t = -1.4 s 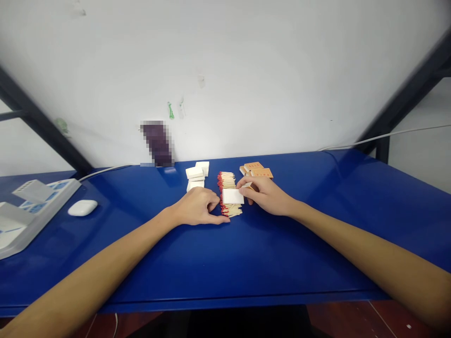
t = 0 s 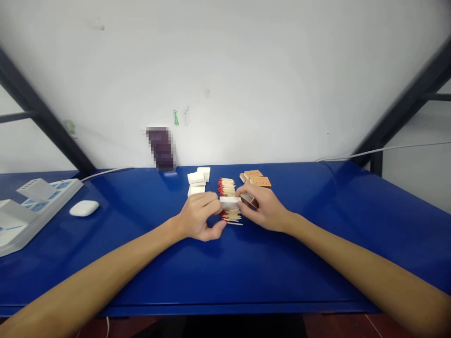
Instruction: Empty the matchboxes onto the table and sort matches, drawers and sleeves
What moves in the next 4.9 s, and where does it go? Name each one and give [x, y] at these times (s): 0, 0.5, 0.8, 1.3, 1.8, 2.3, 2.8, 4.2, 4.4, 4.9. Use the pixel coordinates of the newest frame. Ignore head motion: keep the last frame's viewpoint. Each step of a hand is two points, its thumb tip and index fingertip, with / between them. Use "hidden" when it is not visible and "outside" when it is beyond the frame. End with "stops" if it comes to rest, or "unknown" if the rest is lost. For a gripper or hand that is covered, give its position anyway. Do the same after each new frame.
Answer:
white matchbox drawer: [230, 202] [225, 207] [224, 207] [218, 201] [208, 192] [207, 199] [208, 201] [208, 203] [208, 203] [206, 207]
orange matchbox sleeve: [248, 199] [242, 207] [239, 210] [264, 170] [267, 178] [269, 188] [272, 198] stops
left hand: [224, 219]/[216, 219] [221, 213]/[227, 209] [217, 209]/[217, 213] [214, 205]/[227, 201] [202, 194]/[213, 190] [212, 196]/[217, 195] [217, 200]/[219, 196] [215, 199]/[215, 203] [215, 199]/[215, 203] [213, 201]/[215, 205]
right hand: [238, 203]/[237, 201] [231, 211]/[229, 208] [230, 213]/[227, 208] [256, 176]/[250, 164] [250, 184]/[244, 178] [250, 184]/[245, 171] [234, 222]/[243, 228] [246, 186]/[248, 193] [245, 190]/[247, 198] [243, 201]/[249, 202]

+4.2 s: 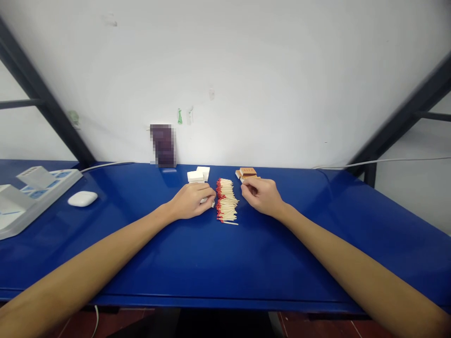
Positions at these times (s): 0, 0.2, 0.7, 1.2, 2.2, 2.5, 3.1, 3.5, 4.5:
left hand: [213, 197]/[213, 201] [213, 198]/[213, 202] [211, 200]/[213, 203] [215, 206]/[216, 208] [220, 210]/[223, 202] [221, 215]/[226, 199] stops
right hand: [244, 187]/[246, 193] [243, 191]/[244, 198] [241, 201]/[246, 203] [238, 210]/[239, 216] [241, 218]/[233, 219] [239, 222]/[233, 223] [237, 223]/[238, 227] [239, 225]/[235, 225] [239, 224]/[232, 226]

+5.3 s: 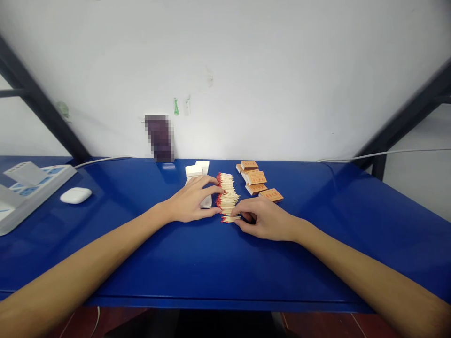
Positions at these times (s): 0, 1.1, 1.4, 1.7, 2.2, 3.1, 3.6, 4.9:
left hand: [221, 212]/[225, 194] [222, 224]/[226, 194] [222, 223]/[226, 194] [222, 223]/[227, 194] [223, 220]/[227, 194] [221, 209]/[226, 193] stops
right hand: [238, 221]/[234, 222] [242, 219]/[238, 224] [246, 218]/[238, 222] [245, 218]/[238, 222] [236, 225]/[236, 222] [238, 225]/[237, 226] [237, 229]/[239, 230] [239, 216]/[231, 220]

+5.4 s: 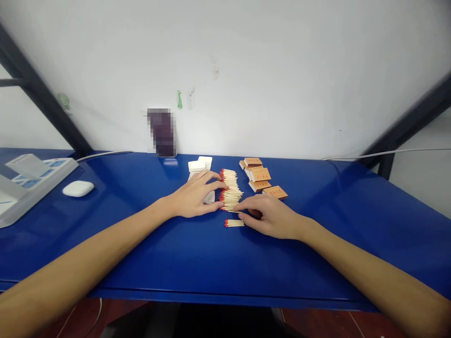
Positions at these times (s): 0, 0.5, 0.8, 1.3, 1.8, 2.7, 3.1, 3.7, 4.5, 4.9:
left hand: [223, 205]/[228, 189] [223, 205]/[228, 190] [222, 206]/[228, 190] [222, 206]/[228, 189] [223, 208]/[229, 190] [225, 209]/[228, 189] [224, 208]/[228, 190] [224, 213]/[229, 190] [224, 222]/[231, 191] [223, 208]/[229, 192]

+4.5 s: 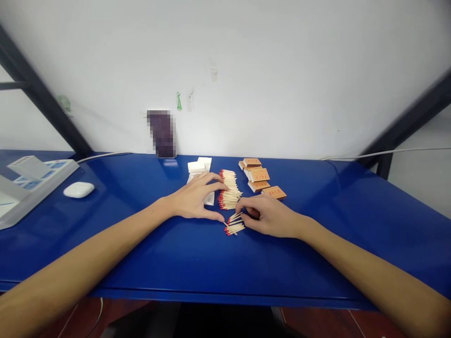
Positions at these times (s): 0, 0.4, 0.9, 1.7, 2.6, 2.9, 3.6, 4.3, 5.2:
white matchbox drawer: [210, 199] [210, 199] [210, 199] [210, 199] [208, 200] [209, 205] [229, 239] [224, 238] [224, 238]
small bunch of red-tipped matches: [235, 225] [235, 224] [234, 226] [234, 224] [233, 225] [233, 225] [234, 218] stops
left hand: [223, 222]/[230, 191] [223, 208]/[228, 193] [221, 202]/[227, 193] [220, 202]/[227, 192] [216, 195]/[222, 191] [214, 196]/[220, 198] [241, 238]/[254, 229] [218, 199]/[225, 207] [227, 214]/[238, 215]
right hand: [245, 216]/[240, 217] [241, 218]/[237, 216] [234, 237]/[238, 235] [247, 223]/[244, 222] [240, 229]/[236, 225] [240, 226]/[238, 226] [242, 222]/[241, 226] [239, 216]/[238, 219] [236, 237]/[244, 245]

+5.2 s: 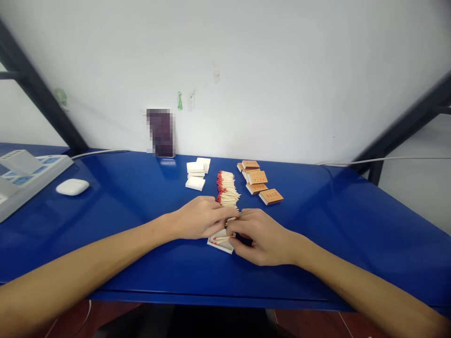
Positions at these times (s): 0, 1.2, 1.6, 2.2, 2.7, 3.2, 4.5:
white matchbox drawer: [221, 241] [221, 241] [221, 240] [223, 239] [223, 239] [223, 239] [227, 233]
left hand: [225, 216]/[236, 217] [224, 217]/[230, 220] [223, 216]/[229, 222] [222, 216]/[228, 221] [216, 197]/[223, 203] [217, 221]/[212, 218] [219, 249]/[211, 231]
right hand: [234, 239]/[241, 247] [232, 244]/[232, 246] [237, 245]/[236, 249] [229, 254]/[224, 247] [239, 219]/[234, 221] [239, 222]/[237, 228] [241, 221]/[243, 225]

